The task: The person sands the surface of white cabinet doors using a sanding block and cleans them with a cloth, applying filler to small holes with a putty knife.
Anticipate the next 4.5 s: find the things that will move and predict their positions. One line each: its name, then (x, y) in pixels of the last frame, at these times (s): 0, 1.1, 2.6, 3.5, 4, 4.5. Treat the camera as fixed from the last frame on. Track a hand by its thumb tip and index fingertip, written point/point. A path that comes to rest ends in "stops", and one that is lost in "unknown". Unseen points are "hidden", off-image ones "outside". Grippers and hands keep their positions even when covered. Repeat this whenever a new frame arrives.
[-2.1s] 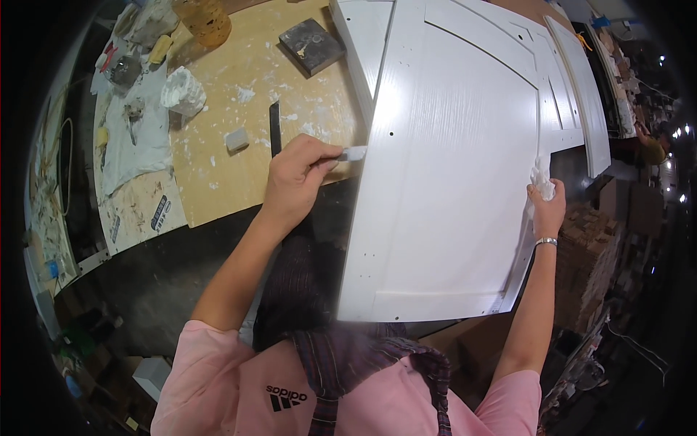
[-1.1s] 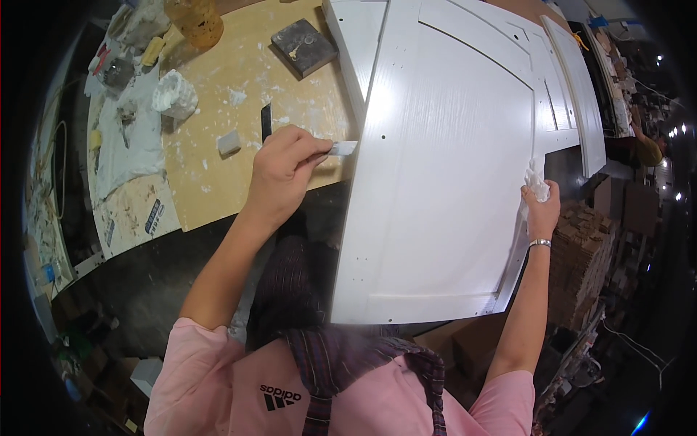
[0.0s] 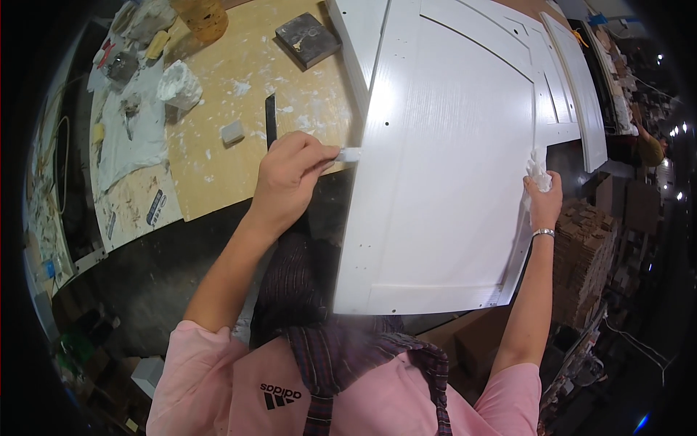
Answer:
putty knife with filler-coated tip: (346, 155) (343, 186) (347, 126) (339, 169) (340, 142) (353, 113)
left hand: (320, 160)/(332, 148) (322, 192)/(329, 182) (315, 125)/(333, 121) (305, 169)/(324, 163) (313, 149)/(326, 140) (334, 120)/(340, 114)

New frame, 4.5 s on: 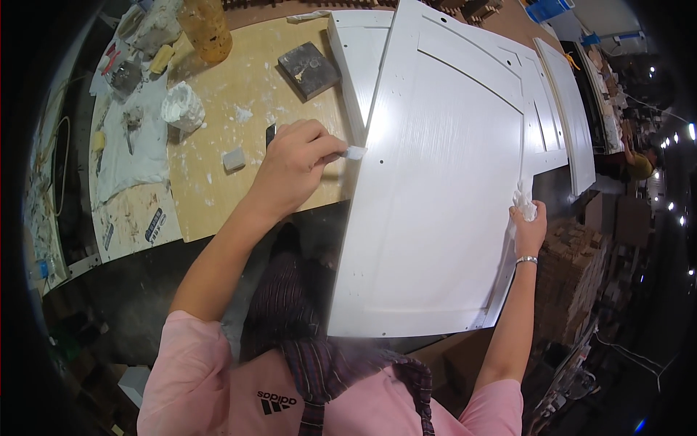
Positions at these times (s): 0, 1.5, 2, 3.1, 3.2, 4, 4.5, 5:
white cabinet door: (438, 183) (454, 187) (430, 195) (474, 98) (475, 80) (495, 18) (532, 44) (555, 57)
white wiping cloth: (524, 201) (439, 185) (255, 294) hidden hidden hidden hidden hidden
putty knife with filler-coated tip: (352, 153) (168, 114) stops
left hand: (333, 154)/(339, 148) (422, 203)/(431, 146) (248, 292)/(254, 282) unknown
right hand: (513, 207)/(529, 204) (479, 223)/(484, 195) (508, 219)/(506, 217) (441, 174)/(423, 176) (432, 168)/(414, 174) (591, 56)/(578, 50) (600, 55)/(591, 70) (604, 82)/(593, 96)

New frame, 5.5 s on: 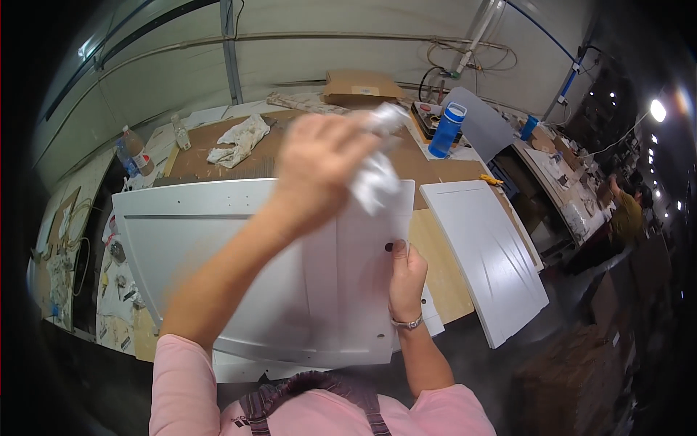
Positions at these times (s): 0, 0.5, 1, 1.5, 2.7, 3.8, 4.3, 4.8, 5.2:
white cabinet door: (272, 278) (270, 265) (273, 275) (290, 276) (270, 279) (266, 272) (267, 275) (280, 274) (286, 280)
white wiping cloth: (376, 163) (357, 284) (346, 272) (282, 333) (184, 343) (183, 351) stops
long black scraper blade: hidden hidden hidden hidden hidden (156, 337) (150, 321) (350, 339) (356, 339)
left hand: (358, 174)/(372, 157) (346, 297)/(360, 281) (356, 290)/(367, 273) (286, 350)/(287, 343) (183, 353)/(182, 348) (158, 346)/(160, 350) (158, 334)/(161, 329) (336, 345)/(336, 340) (337, 346)/(345, 338)
right hand: (396, 241)/(385, 250) (407, 233)/(396, 255) (404, 234)/(396, 258) (407, 232)/(403, 260) (431, 229)/(418, 224) (430, 217)/(420, 212) (418, 217)/(406, 210) (411, 218)/(398, 211) (410, 223)/(397, 233)

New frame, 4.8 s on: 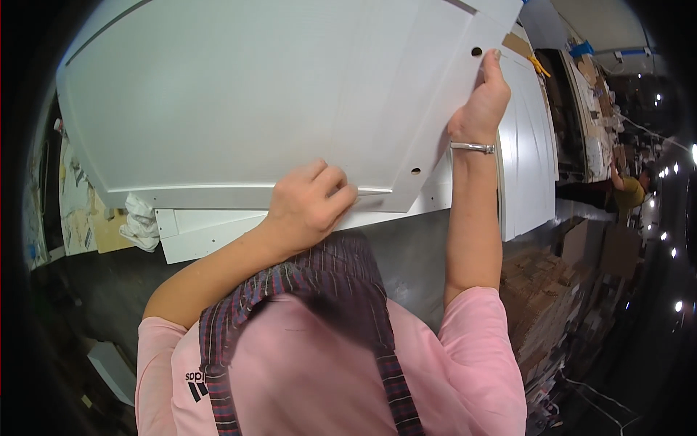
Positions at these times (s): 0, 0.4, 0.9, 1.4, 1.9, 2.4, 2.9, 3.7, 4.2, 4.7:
white cabinet door: (272, 87) (282, 89) (283, 90) (273, 89) (259, 96) (264, 97) (251, 80) (187, 81) (254, 69) (236, 86)
white wiping cloth: (139, 222) (139, 222) (139, 222) (139, 222) (139, 222) (139, 222) (139, 222) (139, 222) (153, 221) (64, 150)
long black scraper blade: (370, 193) (374, 192) (363, 193) (303, 199) (300, 188) (304, 188) (177, 173) (101, 228) stops
left hand: (346, 198)/(348, 191) (345, 199)/(359, 189) (346, 204)/(357, 198) (277, 211)/(282, 204) (273, 192)/(278, 186) (272, 191)/(279, 185) (158, 206)/(158, 196) (86, 138)/(85, 133) (143, 217)/(143, 212) unknown
right hand: (490, 50)/(467, 37) (496, 52)/(473, 58) (499, 55)/(471, 50) (489, 51)/(467, 50) (490, 51)/(468, 41) (497, 60)/(474, 47) (506, 73)/(486, 57) (502, 67)/(477, 53) (493, 77)/(472, 74) (512, 82)/(486, 88)

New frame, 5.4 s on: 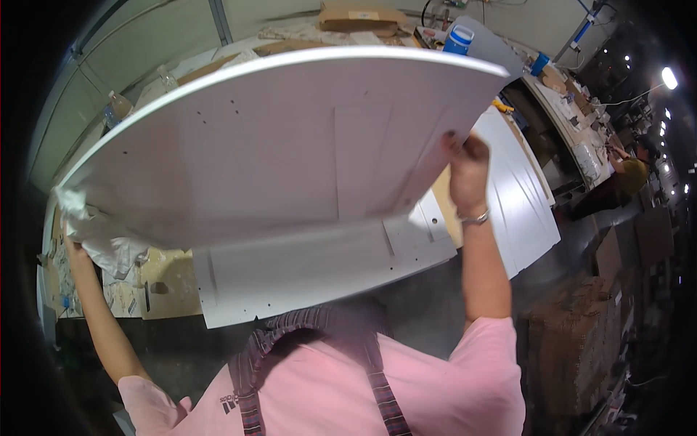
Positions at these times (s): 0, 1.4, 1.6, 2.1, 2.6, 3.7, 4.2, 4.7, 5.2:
white cabinet door: (278, 153) (319, 234) (317, 233) (313, 238) (313, 242) (307, 231) (294, 231) (283, 237) (283, 237)
white wiping cloth: (100, 238) (208, 357) (212, 346) (293, 275) (269, 276) (259, 283) (273, 257) (286, 270) (292, 254)
left hand: (74, 204)/(83, 199) (181, 306)/(183, 299) (194, 307)/(193, 298) (295, 274)/(296, 259) (273, 292)/(278, 276) (284, 289)/(287, 275) (308, 272)/(301, 248) (199, 245)/(188, 231) (186, 253)/(178, 229)
right hand: (441, 132)/(437, 135) (453, 216)/(449, 207) (450, 221)/(444, 212) (432, 205)/(443, 201) (433, 204)/(448, 201) (268, 168)/(289, 159) (269, 165)/(289, 159) (296, 264)/(290, 252) (300, 250)/(293, 242)

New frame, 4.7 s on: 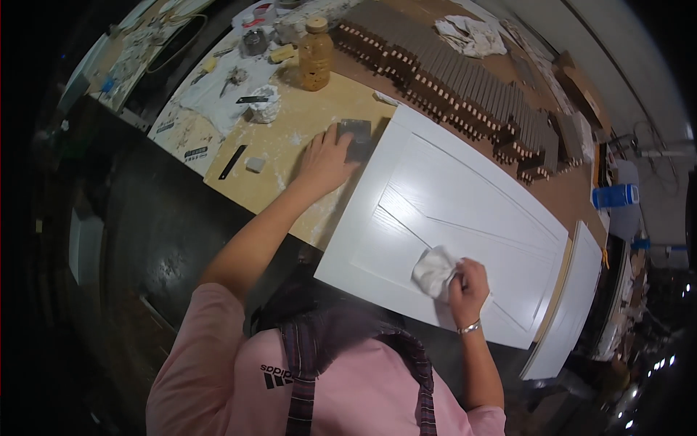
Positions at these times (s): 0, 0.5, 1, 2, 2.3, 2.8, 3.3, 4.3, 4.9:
white wiping cloth: (438, 272) (453, 263) (456, 270) (456, 261) (457, 261) (457, 260) (452, 260) (448, 260) (440, 347)
dark gray sanding block: (353, 140) (341, 135) (379, 144) (322, 223) (312, 237) (298, 178) (367, 213) (383, 206) (415, 234)
left hand: (352, 163)/(349, 137) (334, 160)/(347, 130) (364, 168)/(395, 149) (298, 248)/(321, 227) (292, 262)/(311, 245) (289, 211)/(313, 192) (333, 231)/(368, 227) (347, 210)/(382, 209) (379, 234)/(416, 232)
right hand: (449, 274)/(454, 261) (462, 266)/(464, 256) (462, 273)/(465, 264) (460, 264)/(464, 255) (463, 262)/(466, 255) (463, 263)/(466, 255) (460, 263)/(464, 255) (457, 265)/(461, 264) (445, 345)/(448, 351)

